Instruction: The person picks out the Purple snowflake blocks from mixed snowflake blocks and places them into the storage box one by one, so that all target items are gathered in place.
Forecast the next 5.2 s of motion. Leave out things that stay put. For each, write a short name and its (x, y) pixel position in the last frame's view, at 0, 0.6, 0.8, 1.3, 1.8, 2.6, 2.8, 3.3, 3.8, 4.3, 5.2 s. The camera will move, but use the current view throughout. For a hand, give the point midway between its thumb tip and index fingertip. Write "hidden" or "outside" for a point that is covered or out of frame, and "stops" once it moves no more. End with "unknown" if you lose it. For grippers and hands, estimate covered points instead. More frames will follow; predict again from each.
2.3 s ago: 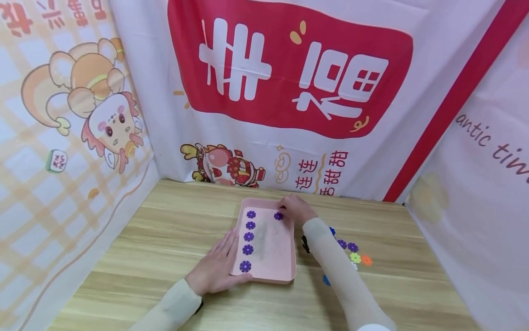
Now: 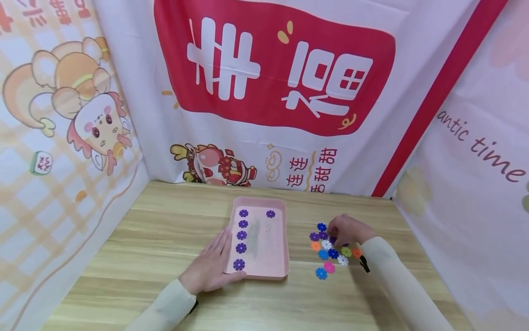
purple snowflake block: (332, 239) (331, 238) (330, 237) (312, 226) (291, 215) (272, 222) stops
right hand: (326, 241) (326, 239) (326, 237) (310, 223) (287, 213) (270, 219) (269, 218) (267, 219) (285, 214) (324, 228) (336, 241)

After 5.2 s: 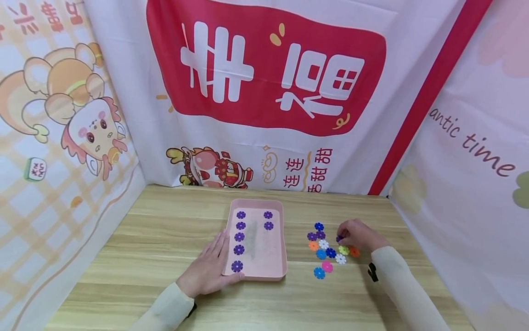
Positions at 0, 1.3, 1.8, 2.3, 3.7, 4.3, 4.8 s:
purple snowflake block: (340, 238) (302, 223) (273, 222) (267, 231) (268, 236) stops
right hand: (333, 241) (300, 220) (270, 220) (264, 227) (279, 223) (313, 233) (316, 236)

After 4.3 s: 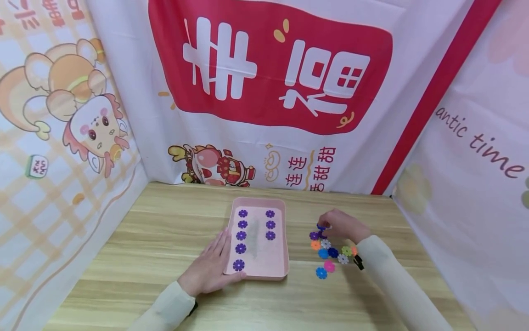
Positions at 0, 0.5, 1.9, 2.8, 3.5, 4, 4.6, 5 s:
purple snowflake block: (322, 234) (322, 234) (323, 235) (306, 224) (274, 226) (270, 243) (271, 249) (271, 249)
right hand: (315, 233) (318, 235) (319, 233) (303, 220) (270, 223) (266, 238) (264, 241) (279, 228)

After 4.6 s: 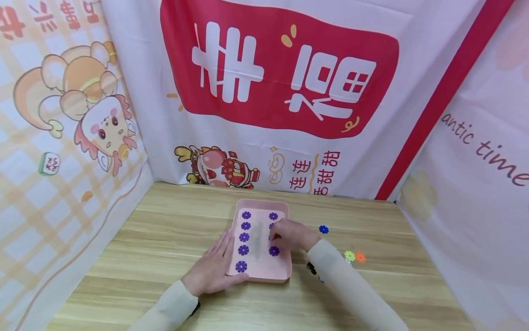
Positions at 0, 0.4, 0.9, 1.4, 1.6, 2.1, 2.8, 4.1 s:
purple snowflake block: (316, 240) (316, 240) (316, 240) (315, 239) (315, 238) (315, 238) (310, 235) (274, 249)
right hand: (267, 243) (283, 231) (304, 231) (309, 239) (309, 239) (309, 238) (306, 232) (269, 247)

